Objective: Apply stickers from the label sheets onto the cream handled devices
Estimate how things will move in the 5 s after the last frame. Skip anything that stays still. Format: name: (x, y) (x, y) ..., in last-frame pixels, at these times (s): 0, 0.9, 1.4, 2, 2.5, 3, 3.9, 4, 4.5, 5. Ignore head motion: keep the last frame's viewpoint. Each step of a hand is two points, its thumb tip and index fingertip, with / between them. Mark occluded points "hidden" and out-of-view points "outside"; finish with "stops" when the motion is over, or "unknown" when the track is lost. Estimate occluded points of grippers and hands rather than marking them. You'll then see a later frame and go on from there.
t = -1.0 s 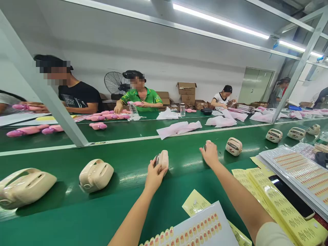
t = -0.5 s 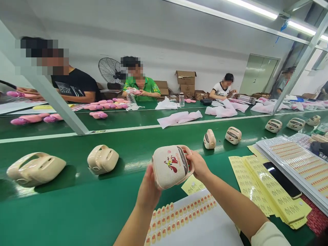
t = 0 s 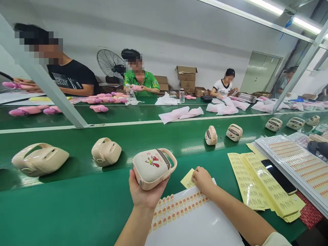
cream handled device: (153, 168) (164, 170) (168, 172) (170, 171) (158, 169) (141, 169) (147, 174) (147, 173) (150, 174) (163, 180)
left hand: (134, 168)/(145, 156) (157, 166)/(158, 159) (164, 167)/(162, 159) (167, 167)/(162, 160) (148, 164)/(153, 158) (118, 174)/(136, 156) (125, 182)/(144, 158) (125, 182)/(144, 159) (129, 180)/(149, 159) unknown
right hand: (194, 179)/(191, 181) (189, 165)/(193, 167) (174, 169)/(178, 170) (176, 170)/(177, 173) (189, 181)/(189, 181) (165, 190)/(169, 189) (160, 169)/(167, 172) (160, 169)/(167, 172) (173, 167)/(170, 169) (178, 168)/(179, 170)

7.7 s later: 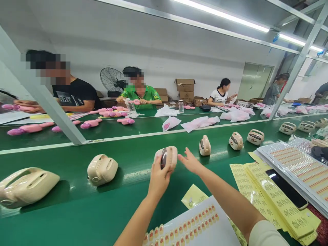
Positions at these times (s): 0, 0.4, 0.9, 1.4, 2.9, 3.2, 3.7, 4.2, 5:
cream handled device: (167, 159) (169, 177) (146, 184) (150, 188) (153, 188) (156, 188) (161, 192) (159, 193) (141, 186)
left hand: (172, 168)/(173, 166) (148, 174)/(157, 165) (127, 178)/(141, 168) (147, 175)/(150, 169) (150, 176)/(150, 169) (154, 176)/(153, 168) (160, 179)/(158, 169) (158, 179)/(156, 169) (128, 182)/(134, 167)
right hand: (179, 154)/(184, 147) (184, 161)/(177, 166) (191, 197)/(189, 203) (191, 188)/(192, 190) (193, 197)/(192, 201) (194, 188)/(197, 188) (168, 183)/(171, 182) (169, 181)/(172, 182) (201, 192)/(198, 188)

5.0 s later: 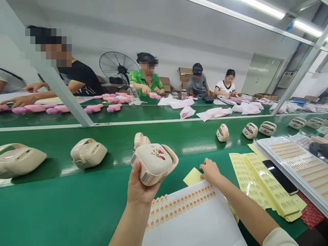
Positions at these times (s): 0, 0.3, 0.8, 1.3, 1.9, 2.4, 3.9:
cream handled device: (154, 163) (142, 163) (154, 167) (153, 168) (154, 170) (150, 168) (168, 169)
left hand: (140, 161)/(144, 149) (114, 167)/(136, 149) (133, 169)/(143, 154) (133, 170)/(145, 155) (138, 170)/(150, 157) (137, 169)/(150, 154) (172, 185)/(165, 154)
right hand: (202, 177)/(199, 173) (165, 204)/(164, 199) (164, 161)/(168, 165) (163, 163)/(165, 168) (178, 153)/(177, 151) (159, 190)/(157, 190) (190, 155)/(187, 155)

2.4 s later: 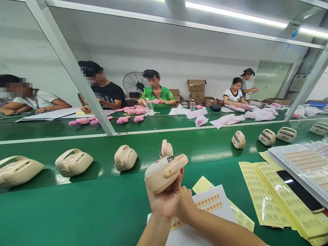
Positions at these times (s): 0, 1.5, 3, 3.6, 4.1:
cream handled device: (165, 174) (181, 175) (193, 186) stops
left hand: (154, 174)/(164, 161) (184, 191)/(177, 160) (195, 203)/(189, 170) (195, 206)/(191, 171) (196, 206)/(192, 170)
right hand: (171, 196)/(170, 196) (201, 162)/(198, 162) (202, 178)/(191, 176) (199, 179)/(191, 176) (196, 178)/(192, 181)

